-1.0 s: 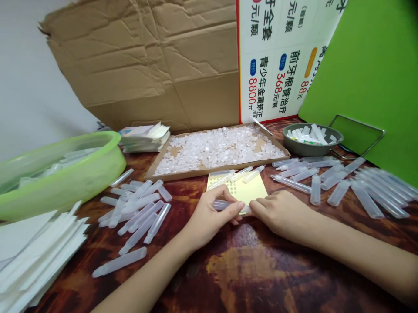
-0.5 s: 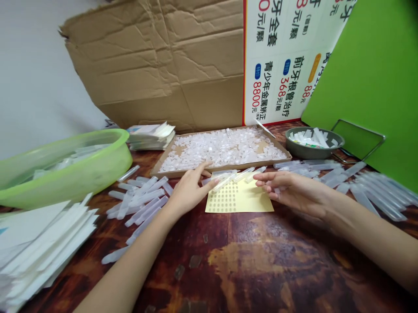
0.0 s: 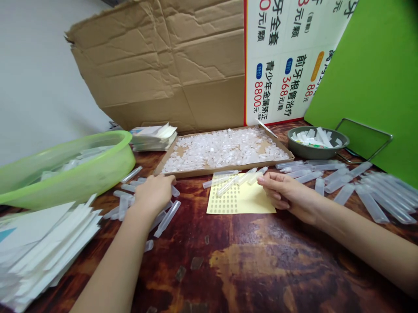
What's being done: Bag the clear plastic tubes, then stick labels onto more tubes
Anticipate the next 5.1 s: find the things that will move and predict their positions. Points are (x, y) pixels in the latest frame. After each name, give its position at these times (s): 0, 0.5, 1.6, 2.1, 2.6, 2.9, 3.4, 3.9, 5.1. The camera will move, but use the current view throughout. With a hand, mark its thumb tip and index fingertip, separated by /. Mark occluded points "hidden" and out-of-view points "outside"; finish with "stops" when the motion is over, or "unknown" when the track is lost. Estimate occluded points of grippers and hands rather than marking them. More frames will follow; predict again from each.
clear plastic tube: (173, 190) (214, 170) (241, 185) (234, 191) (240, 209) (240, 212) (237, 195) (244, 196) (268, 208)
clear plastic tube: (167, 218) (167, 218) hidden hidden hidden hidden hidden (195, 232) (227, 220)
left hand: (168, 187)/(176, 188) (218, 178)/(215, 173) (239, 187)/(238, 185) (243, 192)/(238, 190) (249, 207)/(239, 209) (252, 210)/(241, 220) (240, 210)/(245, 204) (205, 221)/(188, 219) (238, 206)/(234, 215)
right hand: (258, 178)/(271, 189) (257, 178)/(261, 183) (259, 174)/(267, 189) (256, 183)/(261, 197) (265, 196)/(262, 211) (267, 201)/(260, 221) (260, 182)/(260, 176) (266, 178)/(268, 164) (254, 193)/(249, 185)

